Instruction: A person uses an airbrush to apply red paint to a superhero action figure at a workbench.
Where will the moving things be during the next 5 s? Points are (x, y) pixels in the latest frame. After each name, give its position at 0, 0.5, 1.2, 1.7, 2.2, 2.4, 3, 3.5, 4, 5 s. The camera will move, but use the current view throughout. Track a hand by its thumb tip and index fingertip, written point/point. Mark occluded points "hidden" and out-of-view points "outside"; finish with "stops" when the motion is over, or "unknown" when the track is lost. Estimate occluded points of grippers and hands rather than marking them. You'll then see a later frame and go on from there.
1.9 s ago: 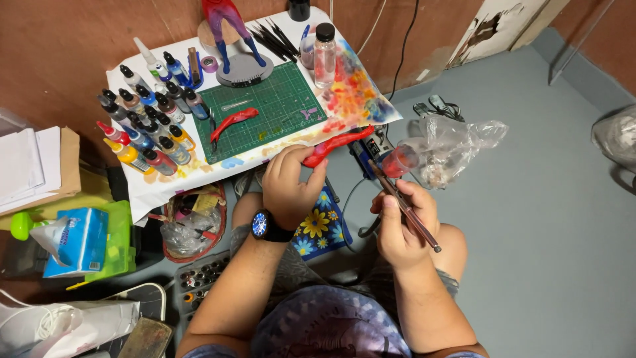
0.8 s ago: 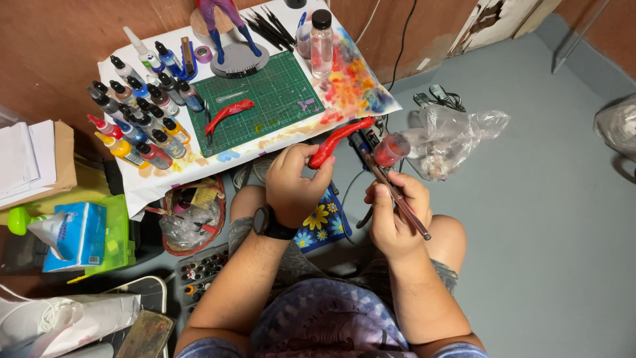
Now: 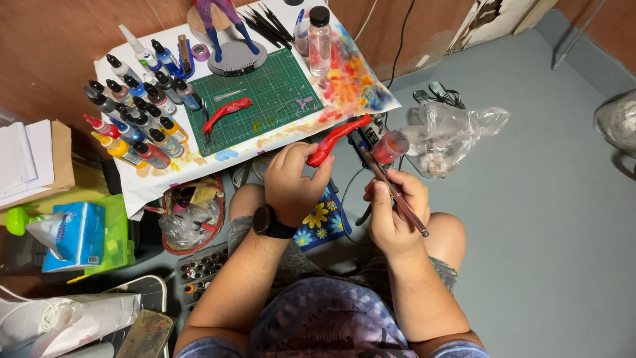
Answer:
airbrush with red paint cup: (391, 188) (391, 187) (400, 186) (390, 189) (386, 191) (390, 188) (388, 192) (395, 186) (387, 189) (365, 202)
red figure arm piece: (336, 133) (336, 133) (333, 136) (334, 136) (334, 136) (334, 136) (333, 138) (319, 141) (303, 139) (315, 149)
left hand: (327, 154)/(316, 147) (327, 153)/(316, 147) (317, 150)/(308, 144) (317, 149)/(308, 146) (318, 149)/(309, 146) (319, 150)/(310, 147) (319, 150)/(312, 142) (302, 146)/(298, 132) (291, 140)/(280, 117) (312, 143)/(305, 117)
right hand: (382, 184)/(391, 174) (382, 184)/(390, 175) (391, 182)/(399, 170) (381, 185)/(390, 176) (377, 186)/(386, 177) (380, 185)/(389, 175) (377, 187)/(387, 173) (388, 183)/(395, 170) (381, 186)/(387, 173) (357, 198)/(361, 187)

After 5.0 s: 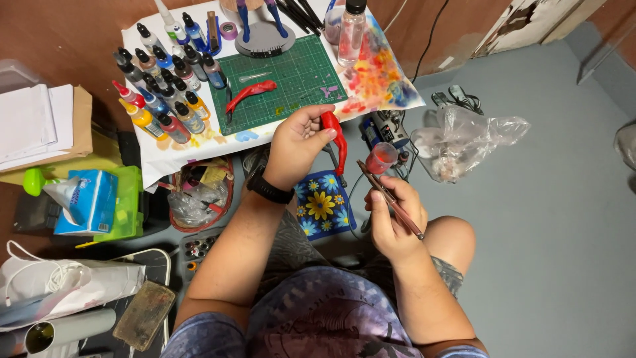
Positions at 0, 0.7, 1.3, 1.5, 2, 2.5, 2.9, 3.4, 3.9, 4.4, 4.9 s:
airbrush with red paint cup: (386, 196) (386, 196) (385, 196) (384, 196) (390, 195) (387, 198) (383, 199) (383, 199) (384, 199) (401, 190) (406, 191)
red figure arm piece: (339, 138) (341, 139) (340, 139) (340, 140) (337, 138) (335, 139) (336, 139) (335, 139) (336, 139) (324, 141) (327, 150)
left hand: (336, 131)/(333, 105) (337, 132)/(334, 107) (337, 133)/(332, 106) (336, 133)/(333, 107) (329, 132)/(333, 104) (325, 131)/(331, 104) (325, 131)/(332, 106) (326, 131)/(332, 105) (326, 131)/(332, 105) (316, 128)/(317, 108) (323, 144)/(325, 121)
right hand: (378, 191)/(384, 181) (377, 193)/(384, 184) (376, 192)/(384, 184) (376, 193)/(383, 183) (382, 190)/(389, 178) (379, 193)/(385, 182) (374, 196)/(382, 187) (374, 196)/(382, 188) (376, 195)/(384, 186) (395, 188)/(404, 175) (399, 188)/(404, 177)

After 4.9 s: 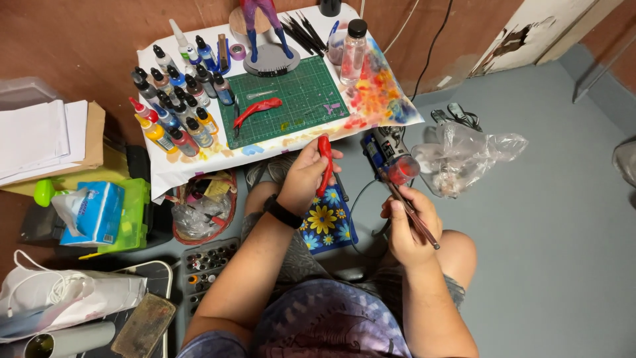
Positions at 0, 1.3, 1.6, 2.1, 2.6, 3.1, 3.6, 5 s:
airbrush with red paint cup: (404, 204) (394, 212) (396, 212) (397, 211) (396, 211) (395, 211) (409, 207) (400, 207)
red figure arm piece: (328, 164) (343, 171) (345, 171) (344, 171) (344, 172) (344, 173) (338, 169) (347, 168)
left hand: (325, 158)/(326, 137) (342, 178)/(345, 169) (343, 178)/(345, 170) (342, 179)/(345, 170) (342, 179)/(345, 172) (342, 179)/(345, 171) (336, 175)/(343, 169) (339, 179)/(345, 175)

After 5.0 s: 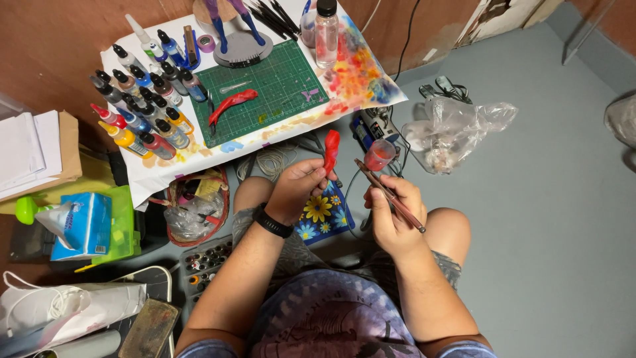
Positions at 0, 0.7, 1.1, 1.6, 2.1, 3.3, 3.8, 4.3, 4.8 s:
airbrush with red paint cup: (386, 193) (381, 195) (392, 189) (387, 197) (372, 206) (377, 199) (378, 201) (384, 197) (441, 186)
red figure arm piece: (331, 156) (330, 158) (323, 151) (278, 102) (236, 101) (248, 109) stops
red and blue superhero figure: (227, 7) (227, 7) (227, 7) (227, 7) (227, 7) (227, 7) outside outside (331, 106)
left hand: (324, 168)/(330, 163) (323, 169)/(329, 164) (317, 167)/(323, 157) (282, 125)/(277, 108) (229, 123)/(231, 109) (220, 17)/outside outside outside (329, 136)/(328, 117)
right hand: (377, 190)/(385, 180) (374, 191)/(381, 181) (385, 187)/(393, 172) (381, 199)/(387, 183) (367, 208)/(371, 193) (374, 201)/(378, 190) (374, 202)/(378, 192) (379, 199)/(384, 188) (428, 183)/(440, 167)

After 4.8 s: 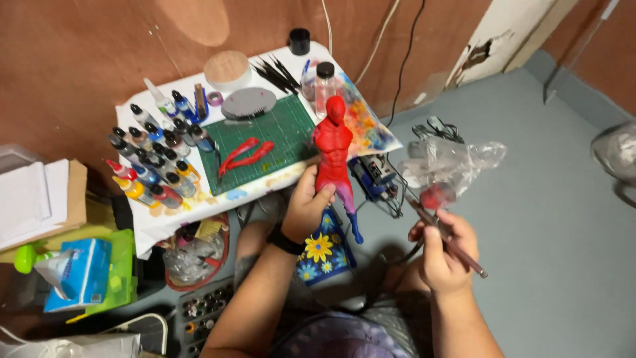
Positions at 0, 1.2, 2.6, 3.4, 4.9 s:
airbrush with red paint cup: (440, 231) (420, 239) (410, 234) (406, 238) (399, 240)
red and blue superhero figure: (334, 167) (339, 205) (338, 204) stops
left hand: (330, 183)/(329, 166) (338, 206)/(333, 184) (338, 208)/(333, 187) (337, 208)/(331, 187) (339, 209)/(329, 191)
right hand: (427, 228)/(437, 213) (413, 236)/(420, 222) (400, 230)/(408, 220) (394, 232)/(403, 224) (387, 234)/(395, 225)

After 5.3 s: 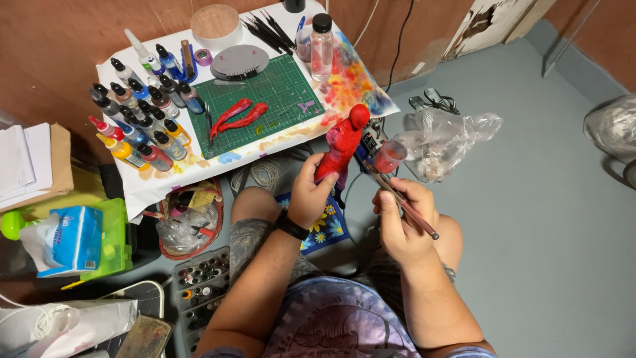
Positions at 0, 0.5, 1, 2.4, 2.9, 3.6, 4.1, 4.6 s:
airbrush with red paint cup: (397, 197) (402, 195) (413, 191) (410, 190) (407, 191) (405, 191) (403, 191) (399, 195)
right hand: (386, 192)/(394, 182) (389, 189)/(397, 180) (406, 186)/(413, 173) (399, 184)/(406, 170) (396, 185)/(405, 174) (394, 186)/(402, 175) (392, 188)/(400, 176) (388, 190)/(395, 177)

